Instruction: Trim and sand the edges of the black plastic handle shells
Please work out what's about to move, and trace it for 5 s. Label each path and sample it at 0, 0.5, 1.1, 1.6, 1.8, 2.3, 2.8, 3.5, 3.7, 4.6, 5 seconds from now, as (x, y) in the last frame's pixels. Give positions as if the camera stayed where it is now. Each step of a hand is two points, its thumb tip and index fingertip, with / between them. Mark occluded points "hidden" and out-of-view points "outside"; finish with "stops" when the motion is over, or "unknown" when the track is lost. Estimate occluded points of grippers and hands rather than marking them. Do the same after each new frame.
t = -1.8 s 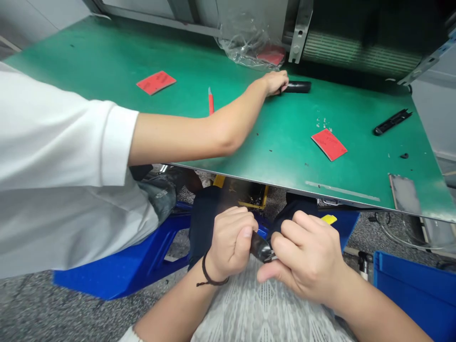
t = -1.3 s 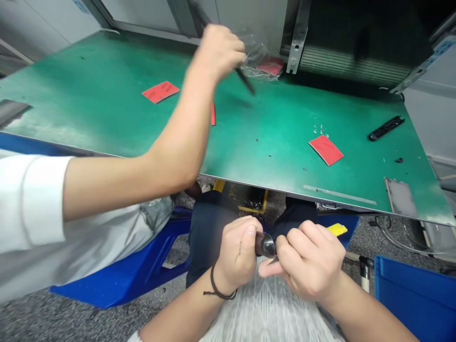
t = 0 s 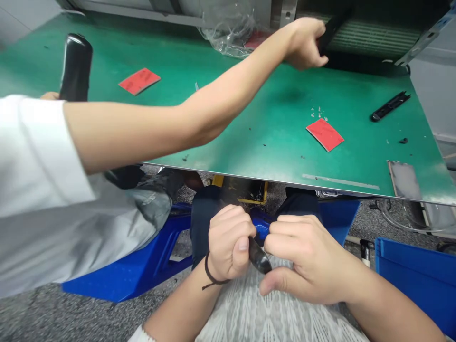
black plastic handle shell: (258, 256) (257, 224) (274, 231) (273, 227) (272, 223) (265, 262) stops
yellow utility knife: (295, 227) (295, 225) (339, 201) (348, 203) (348, 208) (300, 212) (349, 202) (349, 209) (347, 208) (351, 210) (350, 212)
left hand: (246, 237)/(250, 247) (250, 214)/(261, 232) (267, 237)/(267, 246) (266, 231)/(270, 241) (264, 222)/(272, 236) (262, 208)/(272, 231) (263, 209)/(266, 234) (264, 205)/(271, 229) stops
right hand: (251, 294)/(287, 266) (288, 226)/(279, 223) (264, 255)/(286, 228) (268, 240)/(295, 232) (268, 234)/(289, 227) (300, 210)/(288, 208) (262, 238)/(288, 218) (265, 233)/(288, 222) (265, 235)/(288, 221) (267, 236)/(289, 224) (266, 237)/(289, 226)

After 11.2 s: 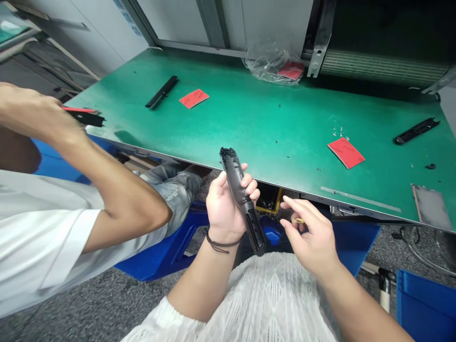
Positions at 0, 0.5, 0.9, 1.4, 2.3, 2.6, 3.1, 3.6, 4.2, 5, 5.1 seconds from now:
black plastic handle shell: (242, 199) (260, 219) (272, 236) (271, 238) (273, 242) (272, 241) (267, 229) (263, 223) (265, 223) (260, 200) (259, 198)
yellow utility knife: (299, 221) (332, 203) (370, 181) (371, 177) (374, 186) (364, 193) (342, 206) (333, 213) (336, 217) (326, 228) (327, 228)
left hand: (228, 170)/(245, 167) (260, 185)/(268, 178) (273, 193)/(282, 206) (275, 192)/(284, 204) (274, 193)/(283, 211) (273, 189)/(285, 204) (264, 177)/(269, 199) (264, 167)/(267, 189) (268, 165)/(271, 186) (252, 153)/(262, 167) (251, 150)/(260, 165)
right hand: (289, 221)/(282, 213) (307, 201)/(292, 202) (285, 224)/(304, 204) (275, 217)/(304, 202) (275, 219)/(302, 206) (276, 223)/(296, 207) (259, 246)/(283, 219) (254, 257)/(281, 230) (254, 257)/(281, 233) (250, 273)/(280, 252) (252, 266)/(280, 251)

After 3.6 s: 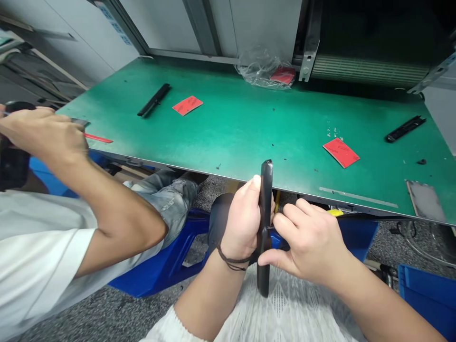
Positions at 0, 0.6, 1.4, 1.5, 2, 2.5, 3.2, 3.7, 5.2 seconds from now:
black plastic handle shell: (264, 228) (267, 228) (260, 204) (259, 202) (256, 199) (245, 199) (261, 218) (276, 245) (286, 237)
yellow utility knife: (334, 213) (338, 217) (328, 228) (329, 229) (338, 228) (345, 236) (302, 244) hidden (367, 229)
left hand: (262, 171)/(267, 193) (266, 169)/(271, 189) (249, 156)/(261, 170) (248, 154)/(258, 168) (239, 160)/(247, 171) (227, 167)/(234, 173) (236, 186)/(224, 171) (276, 217)/(273, 240) (280, 206)/(282, 236)
right hand: (258, 264)/(283, 234) (258, 264)/(283, 236) (254, 281)/(283, 256) (256, 274)/(283, 255) (264, 259)/(290, 253) (310, 216)/(292, 197) (280, 246)/(289, 253) (292, 254)/(291, 245) (280, 258)/(301, 242)

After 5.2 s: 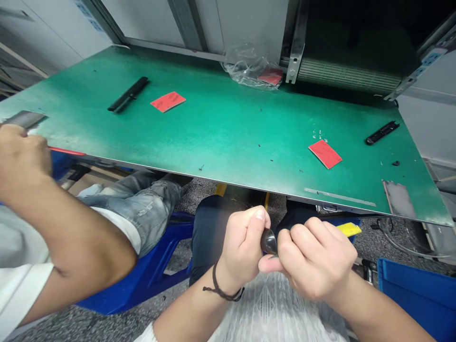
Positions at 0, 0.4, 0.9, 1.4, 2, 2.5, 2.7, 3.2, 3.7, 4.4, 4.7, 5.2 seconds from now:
black plastic handle shell: (268, 241) (279, 256) (279, 248) (280, 243) (277, 256) (269, 262) (268, 259) (266, 252) (265, 244) (259, 227) (252, 212) (249, 207)
yellow utility knife: (346, 230) (313, 227) (338, 217) (364, 207) (367, 222) (349, 225) (344, 227) (338, 232) (333, 237) (327, 242) (325, 244) (332, 248)
left hand: (262, 209)/(264, 240) (277, 231)/(284, 241) (281, 231)/(280, 250) (279, 234)/(288, 246) (272, 224)/(289, 241) (268, 211)/(276, 236) (263, 203)/(273, 227) (260, 195)/(269, 219) (257, 189)/(266, 211) (251, 165)/(263, 189) (237, 150)/(256, 175) (226, 149)/(243, 172)
right hand: (260, 264)/(283, 245) (304, 224)/(297, 225) (279, 247)/(299, 233) (281, 243)/(306, 239) (284, 247)/(293, 227) (270, 260)/(287, 238) (264, 273)/(285, 242) (260, 273)/(281, 246) (259, 270)/(279, 255) (254, 281)/(279, 268) (251, 289)/(279, 271) (258, 273)/(281, 268)

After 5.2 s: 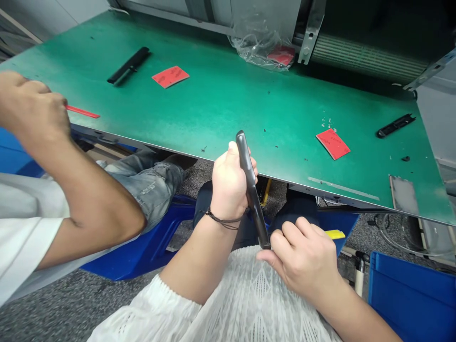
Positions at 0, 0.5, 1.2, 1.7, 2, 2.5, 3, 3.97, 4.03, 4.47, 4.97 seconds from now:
black plastic handle shell: (252, 190) (244, 186) (260, 205) (290, 209) (300, 226) (289, 224) (290, 228) (278, 227) (271, 225) (240, 202) (271, 176)
yellow utility knife: (333, 235) (293, 215) (307, 206) (318, 193) (318, 185) (316, 200) (370, 205) (334, 173) (332, 172) (307, 146) (307, 146)
red and gray sanding pad: (333, 143) (333, 143) (333, 143) (333, 143) (333, 143) (333, 143) (333, 143) (333, 143) (333, 143) (334, 140) (376, 169)
left hand: (232, 128)/(248, 154) (215, 144)/(232, 151) (249, 152)/(266, 173) (287, 205)/(289, 218) (295, 232)/(296, 233) (282, 219)/(287, 230) (288, 224)/(291, 229) (278, 219)/(277, 226) (270, 206)/(268, 214) (219, 175)/(219, 180) (246, 173)/(250, 166)
right hand: (258, 252)/(280, 250) (291, 219)/(286, 208) (284, 208)/(287, 203) (296, 211)/(307, 211) (302, 184)/(305, 200) (313, 200)/(291, 196) (286, 247)/(298, 231) (304, 163)/(295, 157) (304, 156)/(294, 148) (327, 139)/(333, 135) (394, 163)/(350, 154)

